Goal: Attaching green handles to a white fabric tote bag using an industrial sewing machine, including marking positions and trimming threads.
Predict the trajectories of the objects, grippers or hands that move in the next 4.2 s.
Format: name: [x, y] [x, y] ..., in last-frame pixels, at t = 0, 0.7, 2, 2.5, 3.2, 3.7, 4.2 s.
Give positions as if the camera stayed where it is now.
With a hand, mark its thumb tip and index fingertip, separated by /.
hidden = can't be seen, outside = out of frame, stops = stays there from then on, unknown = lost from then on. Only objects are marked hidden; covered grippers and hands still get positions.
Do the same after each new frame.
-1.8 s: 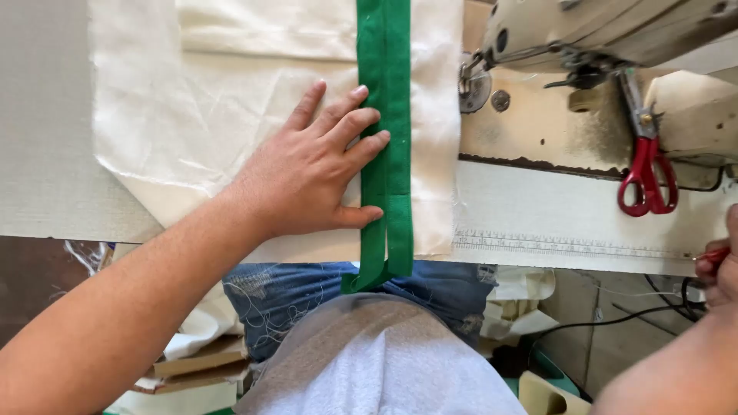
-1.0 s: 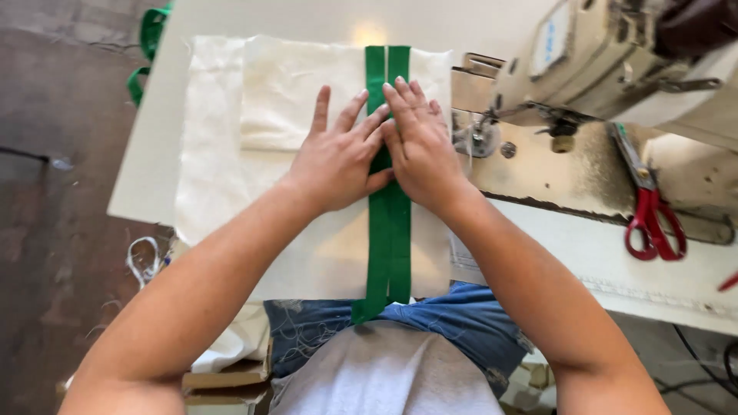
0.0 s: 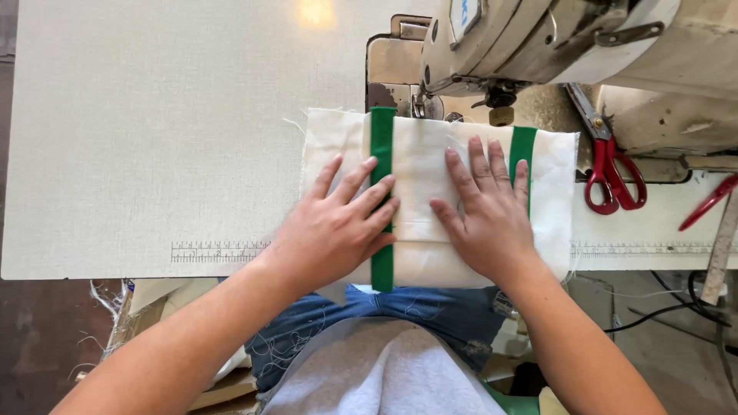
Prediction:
white fabric tote panel: [436, 198] [438, 206] [430, 193] [433, 194] [478, 194] [472, 196] [470, 198]
green handle strap: [382, 198] [373, 200] [369, 195] [369, 196] [408, 194] stops
left hand: [398, 236]/[401, 198] [383, 231]/[380, 200] [363, 167]/[361, 145] [369, 170]/[370, 136] [408, 179]/[411, 129] stops
right hand: [430, 203]/[447, 151] [508, 165]/[511, 168] [374, 200]/[374, 157] [374, 196]/[376, 153] [409, 191]/[412, 144] [408, 186]/[410, 139] [687, 169]/[702, 158]

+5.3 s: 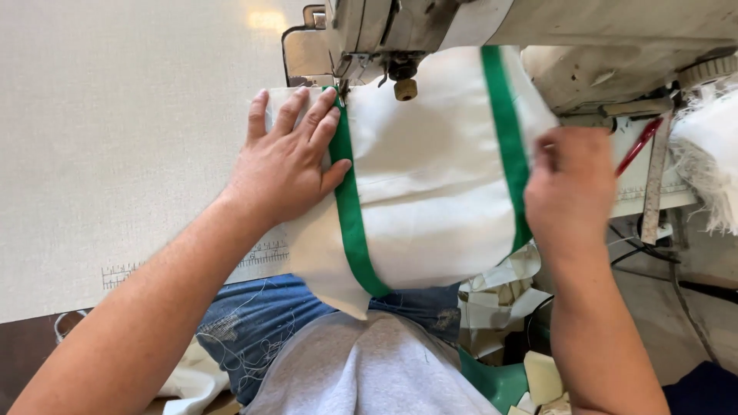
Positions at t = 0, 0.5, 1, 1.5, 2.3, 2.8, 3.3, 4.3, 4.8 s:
white fabric tote panel: [415, 179] [411, 174] [395, 175] [407, 174] [413, 164] [403, 146] [400, 142] [420, 162] [399, 149]
green handle strap: [347, 196] [344, 182] [367, 205] [349, 192] [351, 179] [346, 154] [346, 153] [364, 158] [364, 158]
red-handled scissors: [536, 110] [536, 110] [536, 110] [536, 110] [536, 110] [536, 110] [536, 110] [562, 137] [473, 108]
left hand: [348, 162]/[336, 108] [364, 305]/[324, 321] [381, 334]/[373, 311] [337, 175]/[338, 153] [355, 192]/[346, 142] [351, 145]/[340, 97] [325, 52]/[332, 9] outside outside
right hand: [546, 153]/[541, 146] [431, 198]/[420, 180] [389, 239]/[378, 221] [368, 249]/[349, 237] [359, 244]/[354, 197] [354, 201]/[348, 150] [374, 178]/[367, 126] [569, 163]/[577, 156] [459, 142]/[487, 144]

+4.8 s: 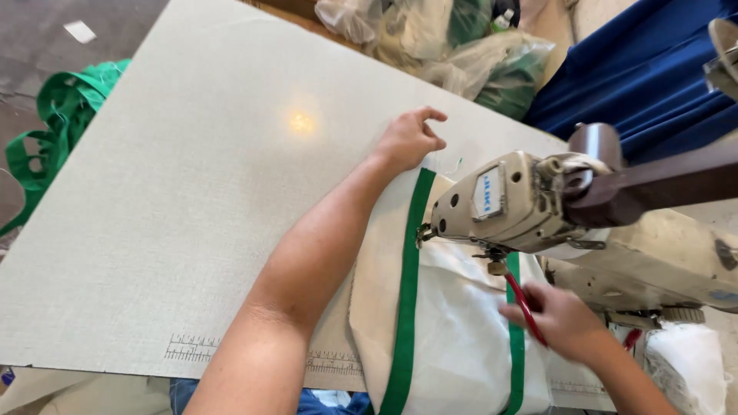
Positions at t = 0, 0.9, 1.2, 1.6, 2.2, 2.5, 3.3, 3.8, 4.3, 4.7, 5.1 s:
white fabric tote panel: [450, 300] [460, 298] [456, 300] [462, 300] [456, 288] [453, 283] [450, 277] [456, 280] [452, 279] [449, 268] [454, 274]
green handle strap: [408, 288] [408, 288] [400, 289] [422, 295] [420, 286] [419, 283] [421, 277] [421, 287] [420, 279] [420, 270] [421, 280]
red-handled scissors: [513, 286] [551, 315] [562, 323] [563, 314] stops
left hand: [442, 143]/[446, 121] [61, 142]/[47, 87] [356, 372]/[396, 347] [387, 387]/[375, 375] [418, 302]/[416, 260] [411, 308]/[409, 264] [412, 311]/[411, 243] [415, 316]/[412, 263] [412, 324]/[408, 271] [415, 297]/[410, 247] [405, 397]/[420, 323]

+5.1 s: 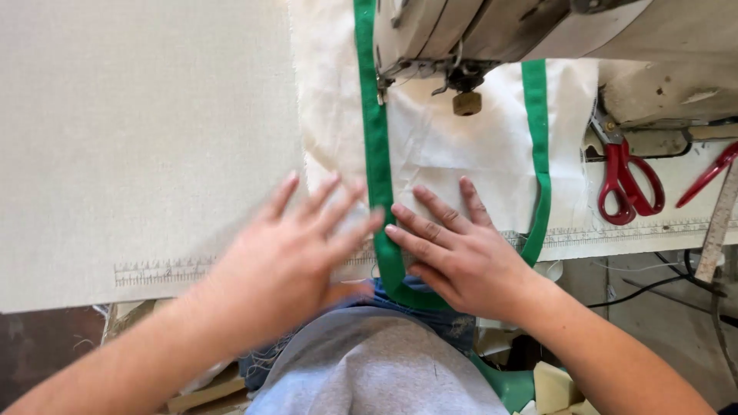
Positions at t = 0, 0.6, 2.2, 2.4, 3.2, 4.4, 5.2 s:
white fabric tote panel: [447, 133] [449, 135] [436, 91] [432, 108] [433, 114] [243, 53] [244, 58]
green handle strap: [377, 156] [379, 166] [381, 129] [376, 132] [375, 131] [214, 121] [221, 113]
left hand: [375, 294]/[386, 211] [386, 191]/[377, 138] [386, 119]/[380, 52] [384, 119]/[382, 48] [360, 5]/outside [347, 161]/[365, 115] [354, 153]/[370, 121]
right hand: [408, 269]/[386, 228] [406, 256]/[384, 223] [423, 217]/[400, 165] [600, 260]/[541, 197] [396, 398]/[385, 355] [447, 113]/[429, 110] [658, 133]/[680, 117]

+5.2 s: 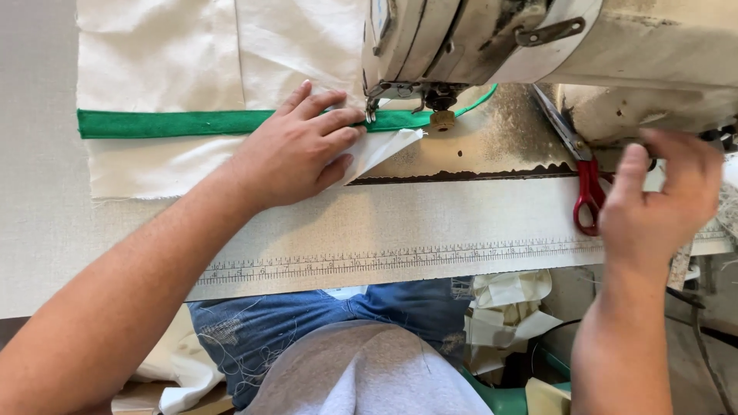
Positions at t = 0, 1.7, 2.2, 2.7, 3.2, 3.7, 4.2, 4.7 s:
white fabric tote panel: [248, 75] [236, 159] [278, 227] [279, 219] [277, 183] [278, 185] [274, 147] [269, 120]
green handle strap: [225, 122] [320, 213] [377, 240] [377, 236] [372, 206] [374, 206] [372, 176] [368, 151]
left hand: [347, 162]/[362, 133] [277, 243]/[236, 218] [386, 214]/[378, 150] [388, 222]/[373, 154] [384, 215]/[367, 143] [383, 285]/[376, 217] [383, 258]/[374, 182] [381, 214]/[373, 134]
right hand: [620, 145]/[637, 130] [700, 174]/[669, 147] [405, 221]/[395, 161] [650, 161]/[674, 143] [514, 240]/[511, 222] [400, 307]/[383, 264] [395, 276]/[380, 229] [390, 234]/[376, 181]

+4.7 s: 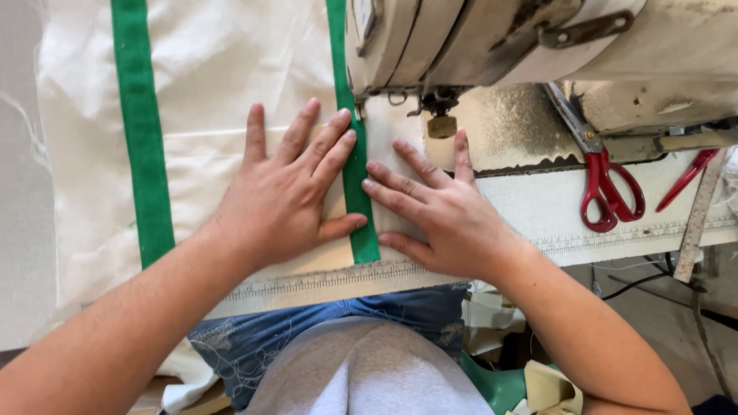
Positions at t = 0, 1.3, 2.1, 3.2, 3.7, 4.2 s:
white fabric tote panel: [236, 121] [227, 97] [207, 50] outside outside outside
green handle strap: [353, 150] [349, 123] [341, 64] outside outside outside
left hand: [369, 220]/[357, 130] [363, 200]/[350, 109] [360, 134]/[351, 49] [348, 79]/outside [340, 64]/outside [151, 26]/outside
right hand: [380, 240]/[363, 183] [397, 235]/[374, 202] [611, 130]/[603, 123] unknown

